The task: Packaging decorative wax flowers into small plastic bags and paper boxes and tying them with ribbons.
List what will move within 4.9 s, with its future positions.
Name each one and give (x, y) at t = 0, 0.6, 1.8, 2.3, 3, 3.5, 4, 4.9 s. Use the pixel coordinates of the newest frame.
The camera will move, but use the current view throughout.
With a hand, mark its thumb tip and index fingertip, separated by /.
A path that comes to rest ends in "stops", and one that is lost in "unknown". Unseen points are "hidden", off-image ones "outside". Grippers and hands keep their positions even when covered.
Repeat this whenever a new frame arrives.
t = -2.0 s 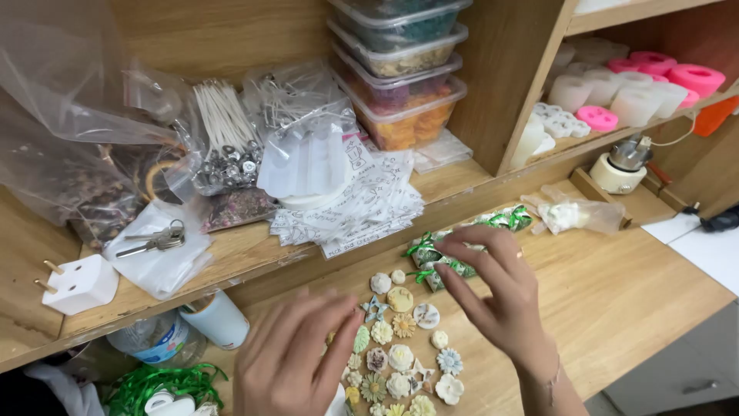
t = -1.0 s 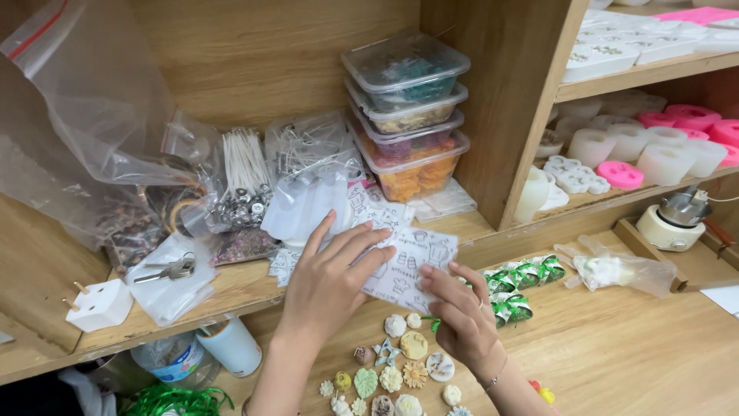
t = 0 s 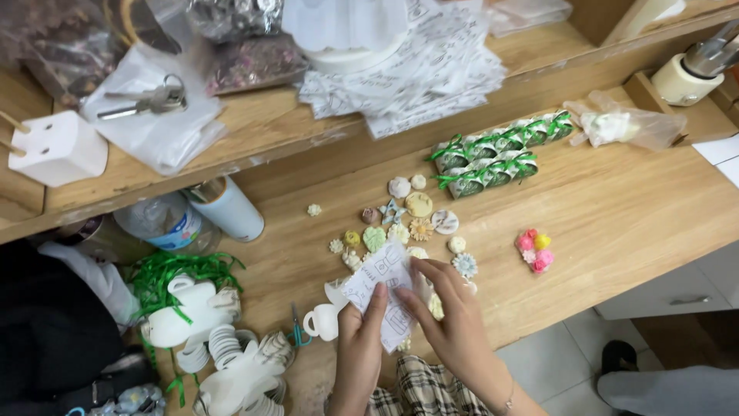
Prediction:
small printed plastic bag: (383, 289) (342, 350) (414, 290) (439, 281) (454, 318) (433, 316) (411, 323) (407, 334)
round white wax flower: (457, 245) (457, 245) (457, 245) (457, 245) (457, 245) (457, 245) (451, 236) (450, 216)
left hand: (377, 290)/(391, 278) (329, 356)/(344, 348) (442, 314)/(435, 310) (446, 304)/(434, 291) (468, 342)/(446, 269) (441, 338)/(415, 275) (422, 344)/(390, 284) (414, 356)/(385, 294)
right hand: (410, 290)/(420, 263) (381, 315)/(379, 322) (442, 294)/(427, 289) (445, 299)/(440, 277) (443, 313)/(428, 302) (461, 258)/(460, 252) (445, 243)/(457, 231) (473, 228)/(455, 208)

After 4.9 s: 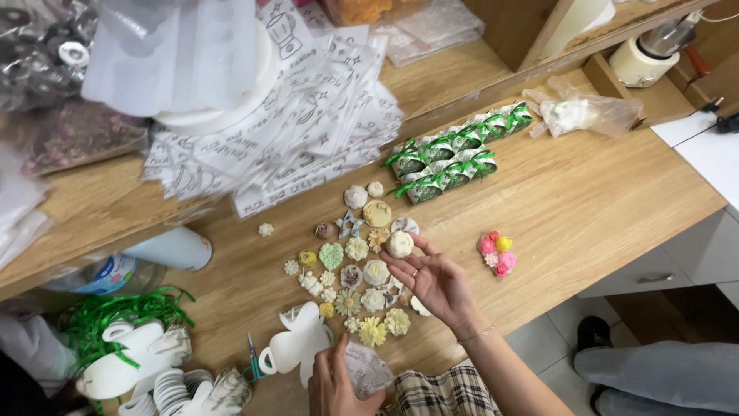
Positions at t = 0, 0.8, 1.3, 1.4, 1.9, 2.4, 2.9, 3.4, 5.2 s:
small printed plastic bag: (367, 370) (296, 404) (321, 381) (326, 376) (362, 320) (375, 321) (356, 323) (362, 300) (367, 300)
round white wax flower: (400, 244) (354, 289) (382, 279) (391, 275) (379, 293) (369, 321) (368, 308) (377, 289) (382, 285)
left hand: (377, 392)/(341, 328) outside/(273, 358) (330, 407)/(295, 341) (337, 400)/(301, 331) (376, 349)/(333, 275) (376, 351)/(352, 271) outside/(291, 318) outside/(244, 322) unknown
right hand: (424, 256)/(405, 233) (376, 289)/(353, 277) (412, 269)/(376, 266) (419, 265)/(387, 263) (391, 301)/(383, 281) (381, 314)/(372, 296) (377, 292)/(367, 291) (392, 290)/(380, 273) (397, 282)/(391, 274)

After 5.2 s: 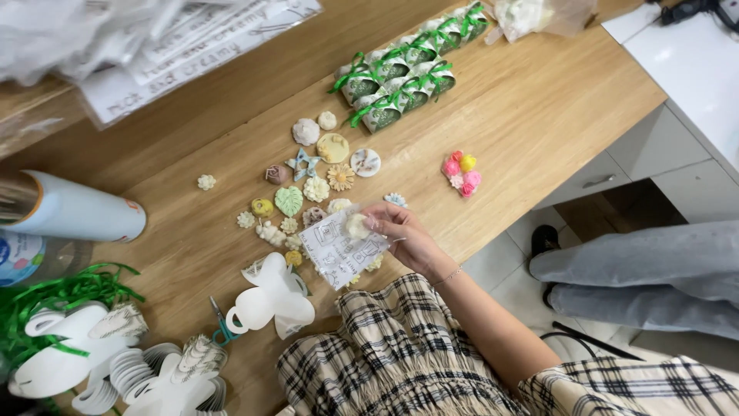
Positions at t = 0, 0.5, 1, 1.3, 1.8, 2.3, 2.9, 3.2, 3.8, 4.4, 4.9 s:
small printed plastic bag: (343, 245) (317, 259) (312, 261) (324, 266) (318, 260) (340, 251) (356, 253) (353, 248) (371, 259) (388, 277) (390, 271)
round white wax flower: (358, 226) (328, 240) (320, 247) (321, 263) (305, 273) (340, 263) (362, 263) (365, 266) (370, 273) (386, 287) (392, 285)
right hand: (373, 223)/(365, 216) (343, 232)/(336, 223) (342, 248)/(331, 237) (347, 252)/(327, 249) (370, 254)/(326, 266) (373, 233)/(365, 222) (384, 235)/(382, 210) (363, 245)/(360, 211) (381, 235)/(379, 240) (384, 256)/(377, 252) (384, 240)/(374, 229)

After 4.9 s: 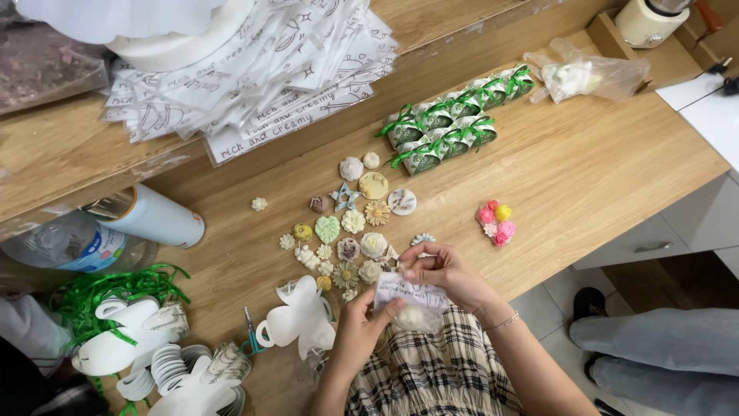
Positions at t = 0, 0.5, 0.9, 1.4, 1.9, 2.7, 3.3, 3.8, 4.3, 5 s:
small printed plastic bag: (411, 303) (398, 282) (416, 283) (449, 275) (412, 276) (320, 353) (309, 327) (317, 314) (312, 314) (307, 316)
round white wax flower: (412, 317) (406, 296) (427, 298) (458, 286) (417, 284) (324, 352) (311, 319) (312, 308) (307, 312) (302, 315)
left hand: (404, 306)/(401, 288) (378, 287)/(383, 283) (403, 289)/(383, 252) (438, 290)/(434, 273) (430, 301)/(396, 252) (328, 371)/(305, 345) (290, 362)/(249, 341) (297, 331)/(252, 311) (297, 322)/(287, 320) (296, 323)/(268, 307)
right hand: (409, 271)/(401, 259) (416, 283)/(406, 261) (436, 285)/(428, 270) (469, 272)/(459, 258) (429, 265)/(415, 250) (335, 370)/(334, 343) (306, 336)/(323, 308) (306, 317)/(320, 300) (304, 323)/(316, 303) (327, 311)/(330, 307)

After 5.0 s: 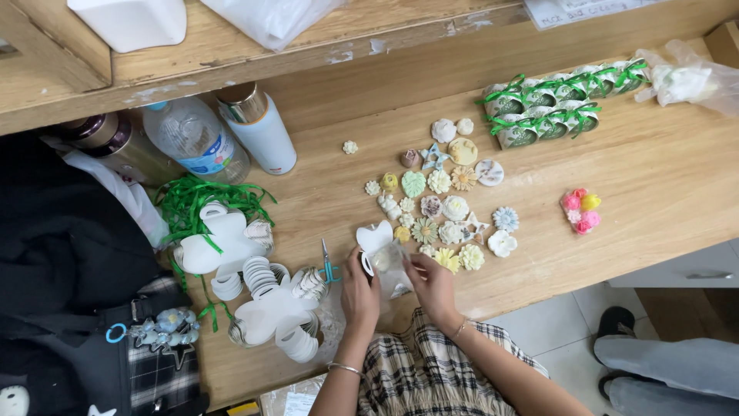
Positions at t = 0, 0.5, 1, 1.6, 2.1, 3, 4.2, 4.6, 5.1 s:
left hand: (375, 267)/(353, 246) (395, 277)/(372, 246) (363, 273)/(341, 242) (378, 263)/(377, 250) (388, 267)/(380, 254) (391, 265)/(387, 258) (382, 268)/(384, 259) (392, 285)/(380, 251) (235, 251)/(232, 242)
right hand: (407, 263)/(408, 261) (394, 273)/(392, 263) (402, 263)/(398, 253) (400, 263)/(393, 254) (401, 261)/(395, 252) (407, 272)/(400, 255) (396, 274)/(398, 255) (391, 269)/(387, 261) (379, 272)/(376, 259)

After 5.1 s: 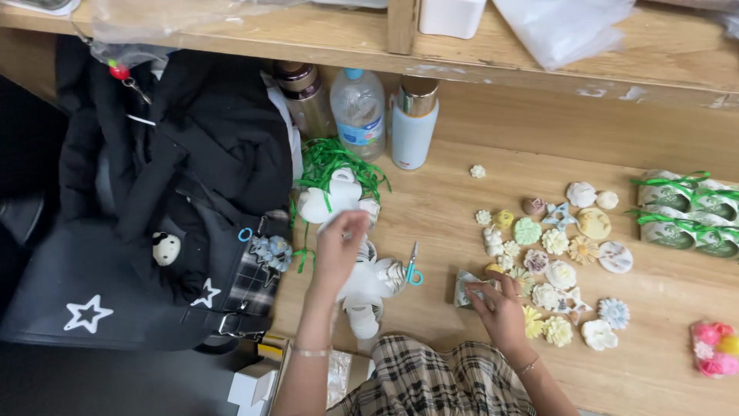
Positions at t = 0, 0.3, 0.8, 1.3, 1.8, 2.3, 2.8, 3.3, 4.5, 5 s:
green and white folding paper box: (472, 290) (480, 297) (480, 297) (480, 297) (480, 297) (480, 297) (482, 303) (490, 309) (486, 302) (486, 302)
green ribbon strand: hidden hidden (410, 248) (459, 356) (520, 338) (505, 341) (493, 343) (498, 341) (495, 312) (485, 313)
left hand: (364, 222)/(365, 215) (335, 168)/(328, 161) (415, 266)/(412, 267) (453, 354)/(443, 357) (499, 327)/(499, 322) (505, 342)/(502, 324) (484, 284)/(485, 276) (492, 299)/(491, 295) (481, 266)/(475, 256) (477, 285)/(471, 282)
right hand: (469, 297)/(470, 284) (493, 315)/(502, 298) (486, 324)/(493, 301) (467, 358)/(460, 352) (519, 351)/(526, 325) (494, 340)/(489, 346) (501, 314)/(492, 314) (503, 320)/(510, 318) (503, 325)/(508, 316) (490, 321)/(496, 314)

